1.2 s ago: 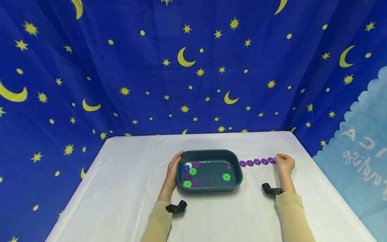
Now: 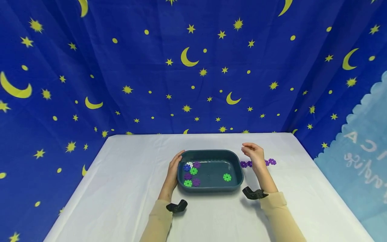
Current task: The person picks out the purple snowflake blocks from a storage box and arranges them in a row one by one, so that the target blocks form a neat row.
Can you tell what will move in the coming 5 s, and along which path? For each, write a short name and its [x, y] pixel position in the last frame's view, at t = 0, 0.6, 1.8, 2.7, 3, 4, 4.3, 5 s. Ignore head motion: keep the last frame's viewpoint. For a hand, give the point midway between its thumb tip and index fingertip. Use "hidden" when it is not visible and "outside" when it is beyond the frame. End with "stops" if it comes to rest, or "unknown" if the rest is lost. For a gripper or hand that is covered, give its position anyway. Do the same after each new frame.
purple snowflake block: [197, 182] [197, 182] [196, 184] [200, 180] [205, 172] [259, 150] [271, 152] [279, 160]
right hand: [241, 146] [209, 158] [194, 183] [198, 174] [205, 166] [261, 146] [274, 149] [283, 159]

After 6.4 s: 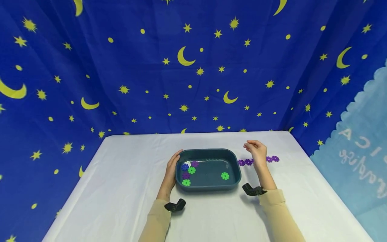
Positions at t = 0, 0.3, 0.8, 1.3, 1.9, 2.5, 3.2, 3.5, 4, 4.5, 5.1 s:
purple snowflake block: [195, 164] [195, 164] [195, 164] [195, 164] [196, 167] [196, 164] [222, 153] [241, 147] [275, 150] [284, 157] [282, 158]
right hand: [244, 142] [224, 147] [201, 152] [194, 162] [194, 168] [195, 162] [222, 151] [240, 146] [275, 148] [284, 156] [289, 154]

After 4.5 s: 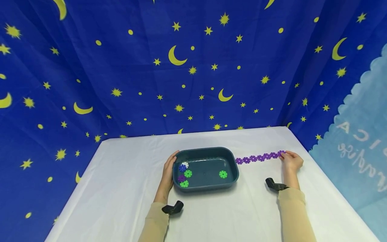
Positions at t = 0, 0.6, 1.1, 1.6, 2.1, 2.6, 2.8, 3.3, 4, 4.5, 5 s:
purple snowflake block: [181, 178] [181, 178] [181, 178] [181, 178] [181, 178] [181, 178] [181, 178] [181, 177] [181, 177] [195, 163] [226, 144]
right hand: [282, 152] [287, 150] [267, 141] [247, 139] [213, 146] [186, 162] [182, 169] [180, 176] [182, 172] [198, 159] [229, 142]

